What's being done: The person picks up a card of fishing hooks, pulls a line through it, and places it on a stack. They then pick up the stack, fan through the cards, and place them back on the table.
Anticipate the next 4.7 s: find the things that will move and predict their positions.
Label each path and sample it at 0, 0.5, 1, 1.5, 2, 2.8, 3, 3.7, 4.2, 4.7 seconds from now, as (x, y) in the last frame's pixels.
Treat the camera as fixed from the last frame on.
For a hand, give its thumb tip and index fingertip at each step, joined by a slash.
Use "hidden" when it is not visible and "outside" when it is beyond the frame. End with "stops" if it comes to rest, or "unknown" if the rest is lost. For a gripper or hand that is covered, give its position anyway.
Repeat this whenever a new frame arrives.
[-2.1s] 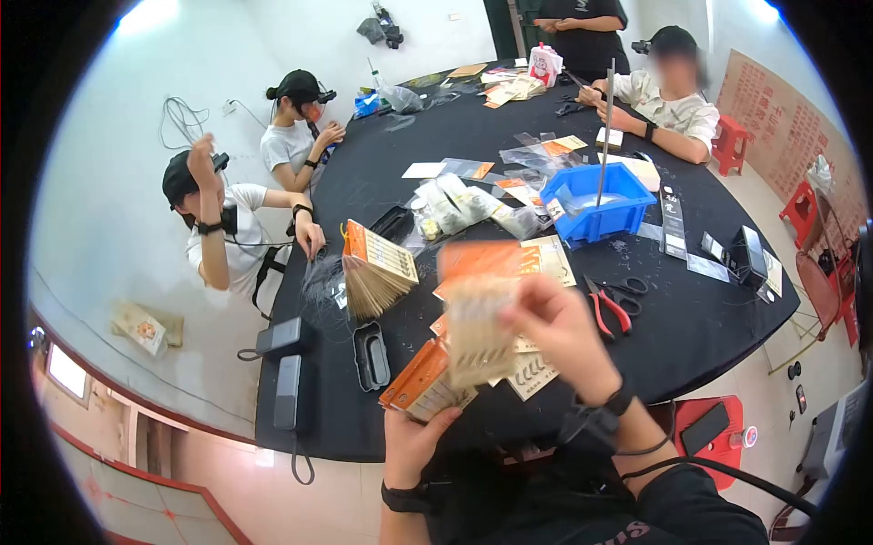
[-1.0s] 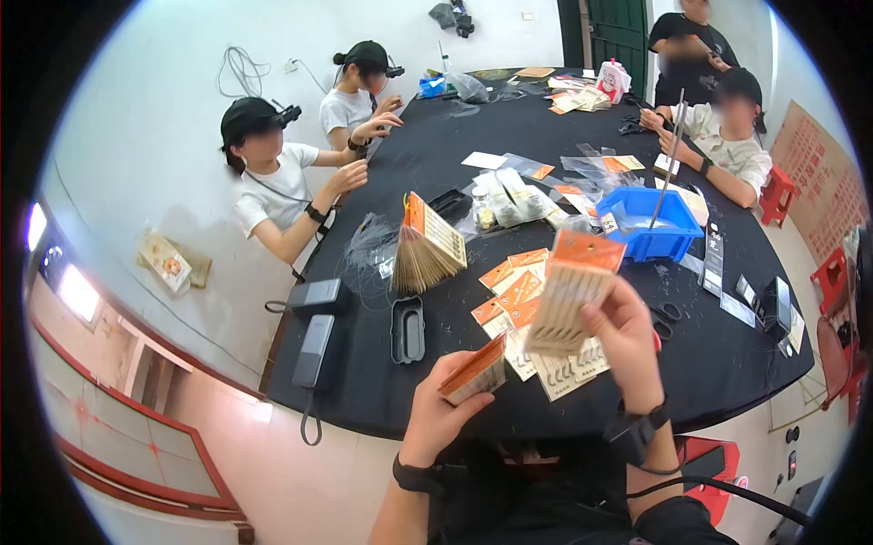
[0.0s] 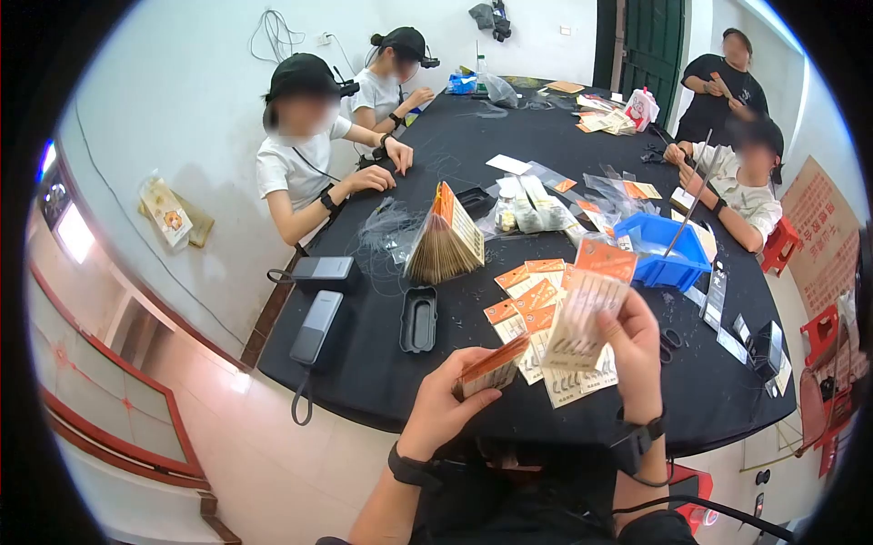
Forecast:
fishing hook card: (588, 305) (612, 322) hidden hidden hidden hidden hidden hidden hidden hidden
fishing hook card: hidden hidden (597, 294) (607, 322) hidden hidden hidden hidden hidden hidden
fishing hook card: hidden hidden hidden hidden hidden (560, 317) (604, 297) hidden hidden hidden
fishing hook card: hidden hidden hidden hidden hidden hidden hidden (537, 334) (572, 329) hidden
left hand: (499, 393)/(488, 355) (500, 392)/(489, 355) (497, 390)/(485, 355) (497, 390)/(486, 353) (495, 391)/(485, 355) (488, 384)/(483, 355) (485, 381)/(484, 357) stops
right hand: (597, 310)/(594, 296) (511, 379)/(528, 361) (608, 302)/(606, 285) (503, 378)/(519, 359) (596, 309)/(598, 290) (573, 317)/(577, 298) (616, 295)/(617, 274) (537, 343)/(545, 328) (576, 335)/(611, 272) (536, 347)/(539, 325)

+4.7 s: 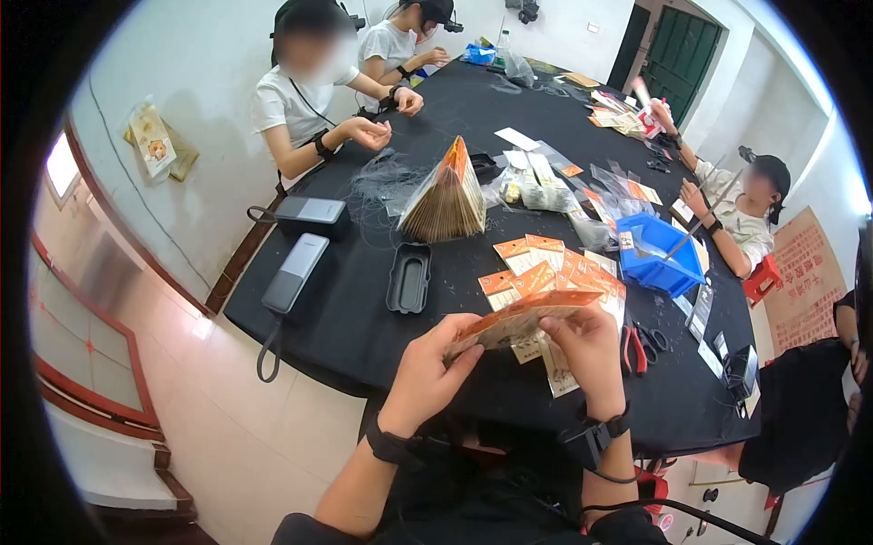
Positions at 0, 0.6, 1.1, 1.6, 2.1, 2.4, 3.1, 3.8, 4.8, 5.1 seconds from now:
stack of orange-topped fishing hook cards: (498, 328) (489, 313) (488, 315) (479, 321) (474, 316) (458, 304) (461, 303) (456, 313) (466, 313) (457, 313)
fishing hook card: (552, 311) (582, 290) (544, 329) (544, 329) hidden hidden hidden hidden hidden hidden
fishing hook card: hidden hidden hidden (572, 274) (565, 291) hidden hidden hidden hidden hidden
fishing hook card: hidden hidden hidden hidden hidden (485, 309) (556, 304) hidden hidden hidden
fishing hook card: hidden hidden hidden hidden hidden hidden (474, 304) (560, 300) hidden hidden
fishing hook card: hidden hidden hidden hidden hidden hidden hidden hidden (579, 307) (572, 287)
fishing hook card: hidden hidden hidden hidden hidden hidden hidden hidden (506, 312) (518, 332)
left hand: (478, 349)/(477, 324) (475, 347)/(468, 318) (476, 348)/(469, 320) (477, 351)/(473, 321) (480, 357)/(473, 326) (472, 356)/(463, 318) (473, 355)/(462, 315) (464, 347)/(462, 322) (457, 345)/(454, 320) (458, 350)/(455, 324)
right hand: (537, 325)/(543, 303) (590, 291)/(596, 268) (566, 307)/(589, 275) (577, 295)/(582, 288) (505, 342)/(519, 314) (500, 320)/(505, 311) (538, 307)/(553, 283) (594, 297)/(616, 273) (598, 300)/(602, 269) (535, 319)/(535, 295)

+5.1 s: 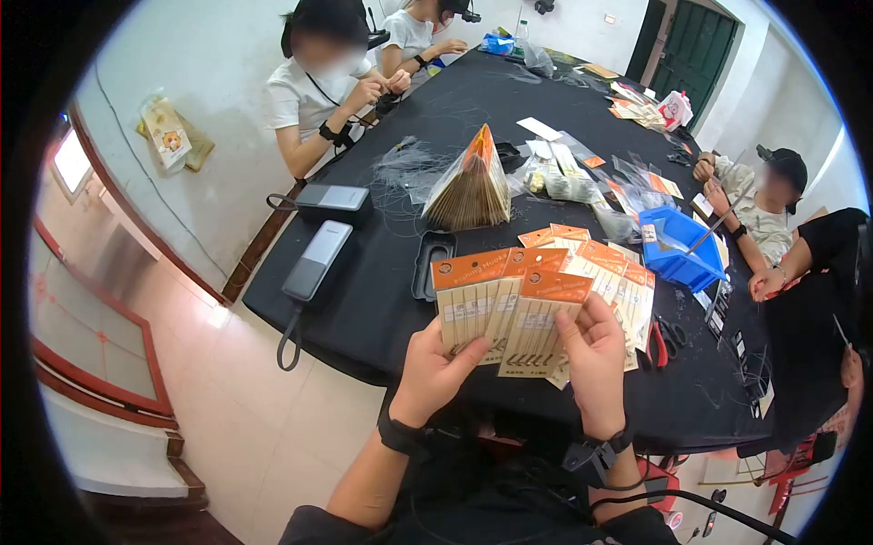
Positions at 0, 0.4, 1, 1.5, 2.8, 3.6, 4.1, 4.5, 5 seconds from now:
stack of orange-topped fishing hook cards: (484, 302) (493, 311) (494, 325) (538, 293) (558, 295) (559, 275) (541, 259) (507, 220) (605, 260)
loose pile of fishing hook cards: (597, 293) (597, 293) (597, 293) (608, 311) (601, 289) (604, 274) (612, 266) (650, 243) hidden
fishing hook card: (543, 323) (551, 315) (584, 290) (584, 290) hidden hidden hidden hidden hidden
left hand: (486, 340)/(482, 314) (499, 360)/(503, 328) (488, 345)/(489, 322) (540, 315)/(546, 306) (561, 313)/(563, 298) (564, 303)/(557, 276) (549, 284)/(545, 258) (518, 247)/(509, 225) (561, 288)/(562, 252)
right hand: (563, 310)/(563, 286) (569, 315)/(573, 291) (650, 294)/(663, 280) (616, 290)/(641, 279) (592, 290)/(608, 282) (592, 292)/(589, 267) (596, 285)/(597, 260) (625, 277)/(638, 250) (612, 299)/(640, 254)

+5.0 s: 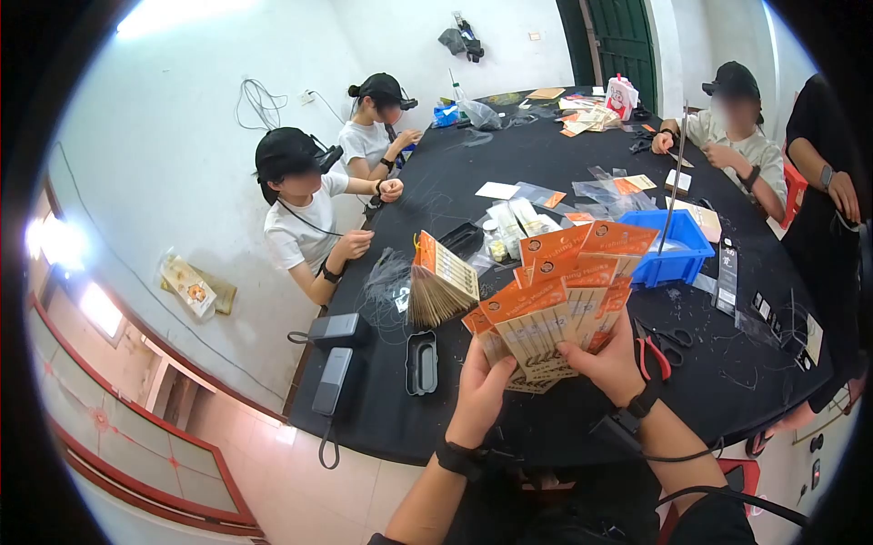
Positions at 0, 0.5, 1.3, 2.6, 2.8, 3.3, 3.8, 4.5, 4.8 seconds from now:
stack of orange-topped fishing hook cards: (546, 313) (547, 324) (547, 340) (548, 346) (554, 352) (564, 357) (561, 357) (555, 357) (554, 359)
left hand: (509, 355)/(505, 322) (541, 367)/(512, 325) (564, 381)/(523, 328) (569, 374)/(497, 312) (577, 376)/(498, 309) (575, 376)/(503, 304) (578, 376)/(491, 307) (564, 391)/(523, 323) (565, 391)/(518, 320)
right hand: (561, 347)/(585, 289) (551, 362)/(599, 280) (541, 366)/(563, 288) (544, 375)/(550, 300) (549, 378)/(562, 286) (549, 389)/(581, 283) (553, 366)/(578, 307) (540, 378)/(569, 311) (534, 388)/(554, 309)

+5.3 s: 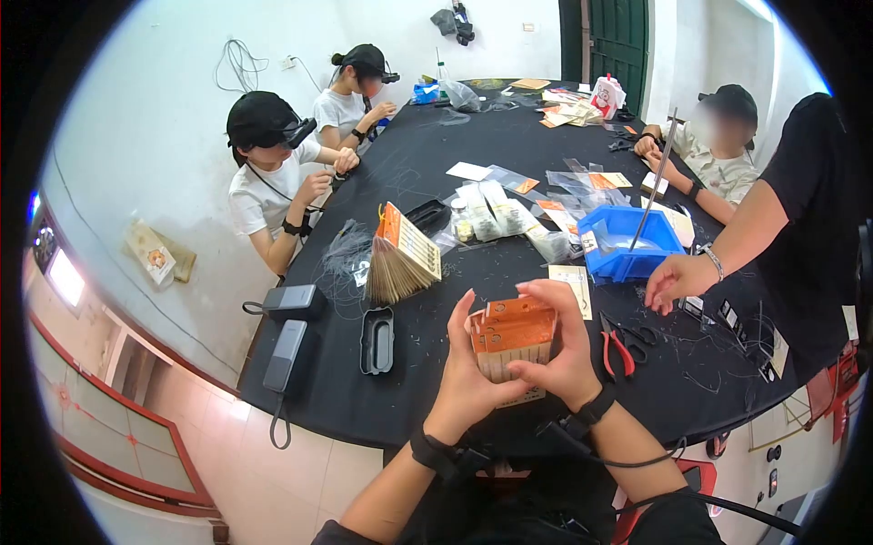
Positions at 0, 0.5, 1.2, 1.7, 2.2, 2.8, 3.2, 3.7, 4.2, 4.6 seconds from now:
stack of orange-topped fishing hook cards: (513, 343) (518, 345) (514, 340) (502, 344) (500, 339) (500, 353) stops
left hand: (532, 379)/(476, 297) (535, 382)/(478, 305) (539, 391)/(479, 305) (528, 398)/(463, 313) (510, 377)/(497, 334) (443, 338)/(477, 297) (435, 334)/(461, 294) (447, 339)/(488, 308) (445, 339)/(485, 318) (489, 366)/(476, 315)
right hand: (506, 368)/(531, 289) (505, 367)/(542, 282) (498, 357)/(516, 303) (497, 366)/(502, 309) (492, 352)/(504, 308) (493, 360)/(505, 307) (493, 365)/(493, 310) (487, 361)/(498, 323) (481, 363)/(497, 320) (478, 367)/(491, 312)

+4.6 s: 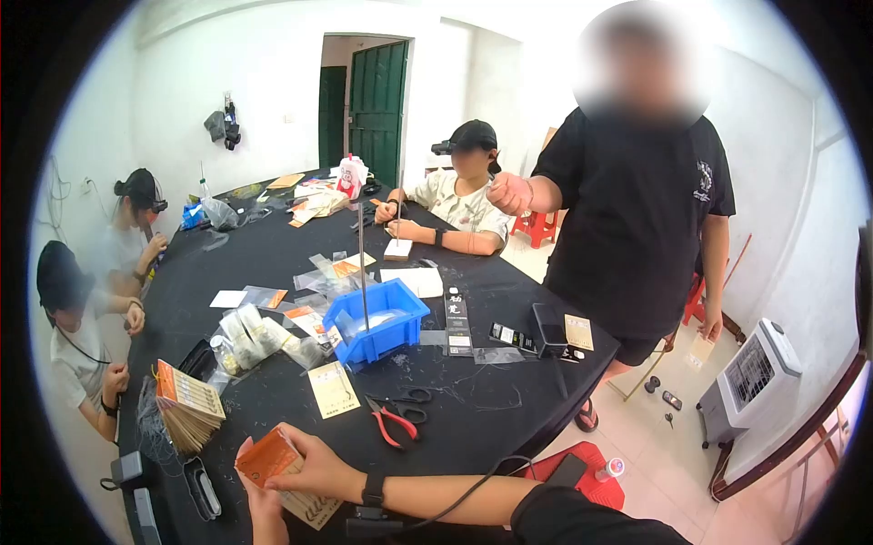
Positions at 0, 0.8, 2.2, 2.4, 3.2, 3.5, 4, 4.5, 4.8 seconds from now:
left hand: (275, 483)/(253, 443) (320, 509)/(279, 470) (237, 491)/(240, 453) (238, 495)/(234, 450) (265, 486)/(254, 443) (263, 494)/(249, 450) (264, 495)/(241, 447) (270, 499)/(234, 451) (275, 496)/(234, 451)
right hand: (270, 486)/(262, 436) (271, 490)/(264, 440) (282, 496)/(260, 438) (277, 488)/(261, 429) (278, 490)/(269, 444) (278, 491)/(268, 452) (278, 489)/(271, 457) (279, 488)/(265, 444) (279, 486)/(265, 442)

